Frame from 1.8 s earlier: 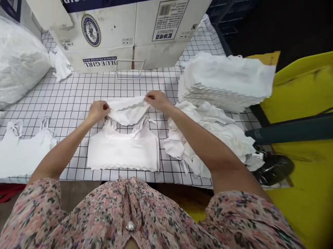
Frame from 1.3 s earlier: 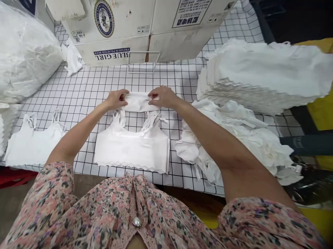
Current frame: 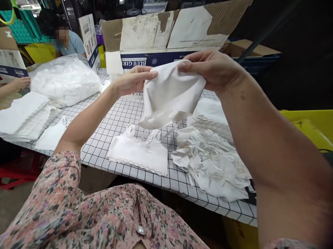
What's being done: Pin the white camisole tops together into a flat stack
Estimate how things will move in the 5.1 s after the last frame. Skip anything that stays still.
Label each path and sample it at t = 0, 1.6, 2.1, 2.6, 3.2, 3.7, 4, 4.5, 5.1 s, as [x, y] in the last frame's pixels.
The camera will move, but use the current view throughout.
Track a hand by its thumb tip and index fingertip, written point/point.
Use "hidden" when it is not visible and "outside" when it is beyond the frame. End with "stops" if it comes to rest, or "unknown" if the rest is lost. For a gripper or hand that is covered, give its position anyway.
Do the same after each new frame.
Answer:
white camisole top: [169, 93] [161, 100] [157, 92] [149, 115] [145, 151] [144, 154] [143, 153] [147, 164] [140, 149]
left hand: [157, 74]/[154, 81] [138, 103]/[139, 105] unknown

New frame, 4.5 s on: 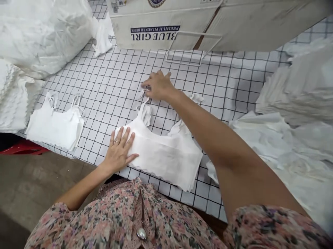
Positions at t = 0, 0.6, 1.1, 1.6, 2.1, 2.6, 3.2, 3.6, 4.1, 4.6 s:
white camisole top: [159, 156] [151, 155] [153, 160] [152, 154] [153, 155] [150, 157] [148, 159] [148, 159] [154, 153] [157, 155]
left hand: [137, 154]/[136, 134] [136, 111]/[142, 123] [147, 136]/[140, 132] [141, 130]/[144, 130] [136, 138]/[130, 136] [138, 140]/[134, 141] [140, 140]/[134, 142] [138, 142]/[133, 142] [134, 137]/[135, 139] [134, 136]/[133, 136]
right hand: [139, 89]/[145, 88] [145, 115]/[143, 118] [140, 136]/[139, 135] [137, 138]/[142, 137] [140, 134]/[140, 138] [137, 140]/[137, 142] [137, 145]/[139, 143] [138, 146]/[142, 146] [145, 122]/[147, 121] [144, 109]/[149, 108]

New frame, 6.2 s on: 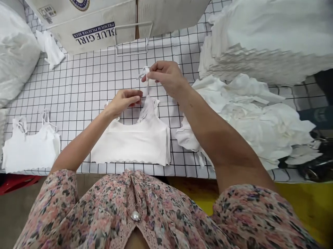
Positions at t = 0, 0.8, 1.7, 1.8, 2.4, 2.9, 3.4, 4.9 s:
white camisole top: [131, 142] [135, 144] [138, 146] [136, 147] [135, 146] [138, 146] [137, 144] [137, 149]
left hand: [140, 99]/[143, 96] [154, 77]/[152, 81] [161, 111]/[161, 106] [156, 111]/[156, 108] [134, 119]/[136, 117] [154, 115]/[159, 114] [152, 107]/[156, 111] [159, 133]/[151, 131]

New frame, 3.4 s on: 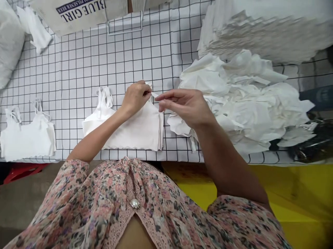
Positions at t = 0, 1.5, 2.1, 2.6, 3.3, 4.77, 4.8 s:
left hand: [146, 93]/[150, 97] [149, 118]/[142, 116] [137, 122]/[133, 118] [133, 125]/[131, 126] [135, 126]/[131, 130] stops
right hand: [156, 104]/[154, 102] [143, 118]/[137, 106] [143, 112]/[144, 115] [132, 118]/[134, 123] [130, 122]/[133, 125] [130, 110]/[135, 111] [130, 105]/[136, 107]

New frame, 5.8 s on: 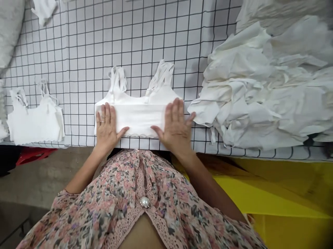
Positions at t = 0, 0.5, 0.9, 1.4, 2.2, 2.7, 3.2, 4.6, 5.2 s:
white camisole top: hidden hidden [257, 76] hidden [173, 41] [189, 12] [150, 20] hidden hidden
left hand: [130, 128]/[116, 105] [112, 121]/[96, 100] [130, 103]/[133, 88] unknown
right hand: [147, 125]/[163, 102] [163, 122]/[172, 105] [300, 29]/[275, 45] unknown

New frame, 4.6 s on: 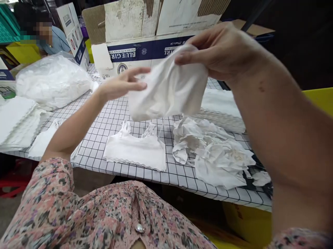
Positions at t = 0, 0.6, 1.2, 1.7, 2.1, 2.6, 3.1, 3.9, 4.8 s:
white camisole top: [169, 86] [170, 75] [148, 94] [148, 83] [140, 130] [142, 148] [140, 150] [141, 157] [137, 154]
left hand: [146, 88]/[149, 80] [113, 47]/[112, 57] [120, 83]/[113, 79] [115, 80]/[109, 77] [113, 132]/[117, 133] [111, 151]/[116, 151] [117, 152]/[124, 144] [122, 120]/[123, 120] [129, 127]/[132, 134]
right hand: [171, 65]/[176, 61] [222, 54]/[220, 56] [176, 84]/[182, 82] unknown

